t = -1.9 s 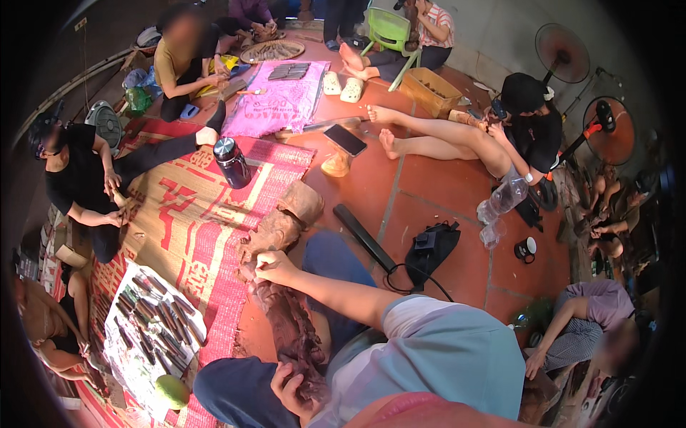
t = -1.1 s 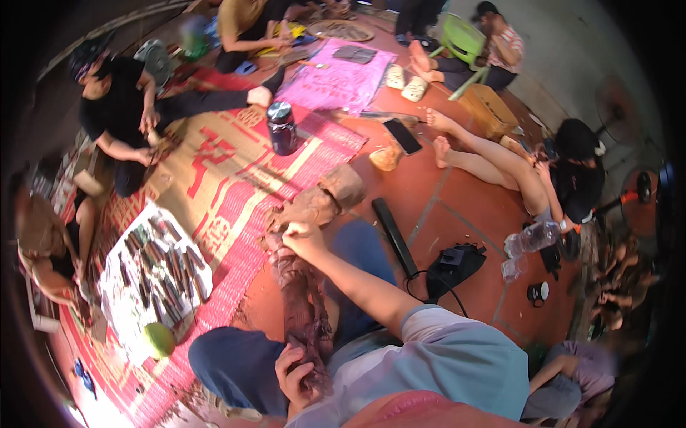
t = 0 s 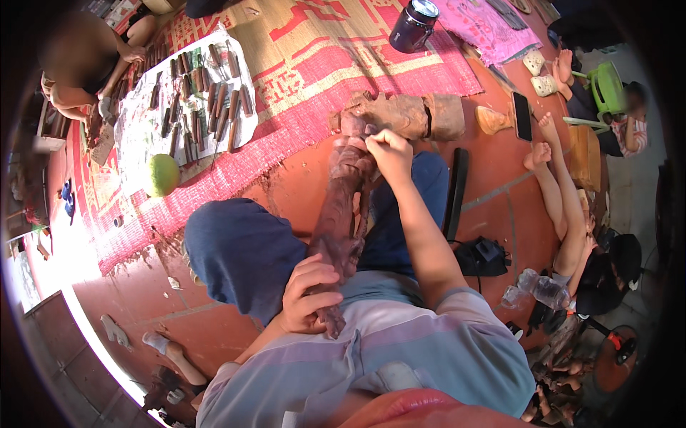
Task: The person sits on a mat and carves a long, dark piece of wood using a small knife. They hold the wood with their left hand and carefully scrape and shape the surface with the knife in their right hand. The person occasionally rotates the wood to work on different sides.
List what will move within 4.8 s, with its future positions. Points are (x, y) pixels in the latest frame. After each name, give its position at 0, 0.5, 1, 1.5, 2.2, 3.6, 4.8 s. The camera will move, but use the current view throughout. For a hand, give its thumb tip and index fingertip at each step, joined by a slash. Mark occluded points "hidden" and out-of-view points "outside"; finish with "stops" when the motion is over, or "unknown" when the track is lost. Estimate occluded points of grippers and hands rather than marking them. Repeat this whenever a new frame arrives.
small metal carving knife: (378, 142) (377, 144) (373, 140) (380, 151) (391, 144) (382, 147) (397, 137)

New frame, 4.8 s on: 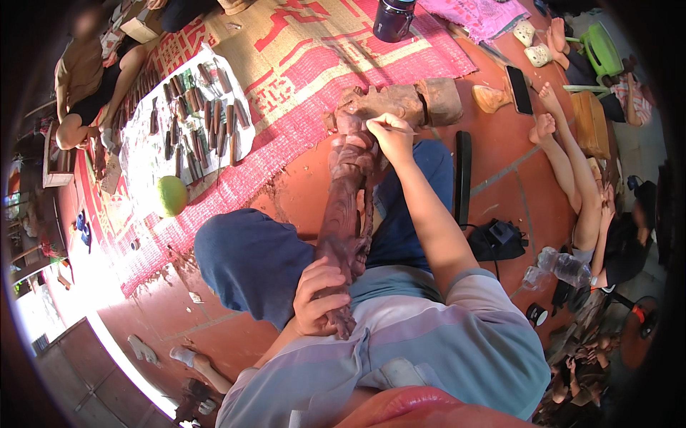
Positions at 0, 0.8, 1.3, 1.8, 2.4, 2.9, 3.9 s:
long dark carved wood piece: (345, 214) (346, 215) (350, 216) (353, 218) (357, 225) (353, 233) (353, 226)
small metal carving knife: (393, 128) (388, 138) (381, 125) (375, 126) (432, 134) (427, 145) (408, 159)
left hand: (356, 316)/(347, 295) (354, 315)/(344, 294) (352, 320)/(341, 293) (343, 313)/(337, 291) (334, 292)/(304, 269) (342, 296)/(321, 270) (352, 297)/(337, 291)
right hand: (370, 124)/(372, 126) (372, 130)/(373, 132) (370, 126)/(372, 129) (363, 127)/(366, 128) (413, 119)/(410, 121) (405, 133)/(405, 136) (391, 147)/(393, 146)

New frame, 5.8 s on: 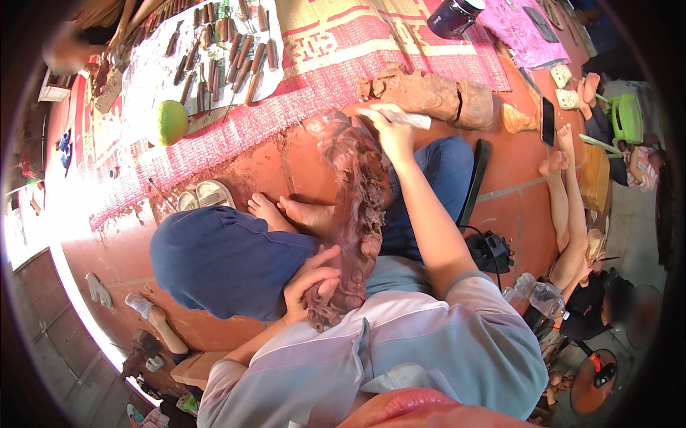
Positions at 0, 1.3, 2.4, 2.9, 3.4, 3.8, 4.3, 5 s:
small metal carving knife: (394, 117) (372, 117) (385, 117) (383, 119) (371, 117) (378, 122) (415, 139) (394, 135)
right hand: (372, 116)/(371, 115) (356, 115)/(356, 115) (365, 115)/(366, 114) (359, 116)/(360, 116) (350, 119)/(354, 117) (359, 120)/(363, 121) (398, 136)/(400, 133) (367, 122)/(368, 128)

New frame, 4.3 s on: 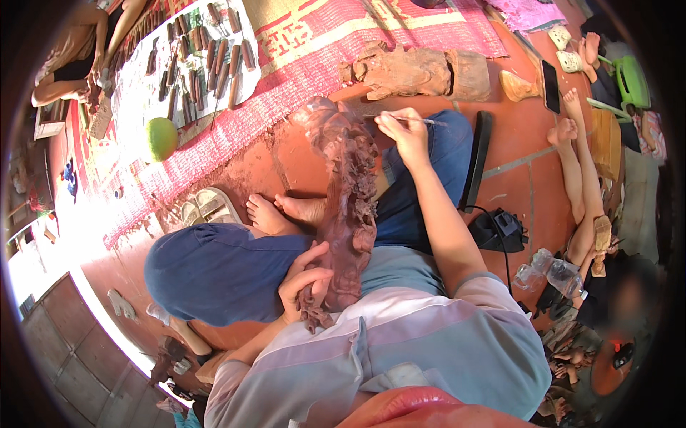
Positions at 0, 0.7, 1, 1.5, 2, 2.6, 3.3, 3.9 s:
small metal carving knife: (405, 119) (382, 117) (372, 115) (357, 112) (360, 108) (364, 102) (366, 112) (376, 119)
right hand: (386, 118)/(388, 114) (351, 107)/(354, 114) (346, 107)/(351, 115) (347, 113)/(352, 117) (348, 107)/(350, 111) (352, 104)/(352, 106) (348, 110)/(352, 112) (349, 111)/(352, 113)

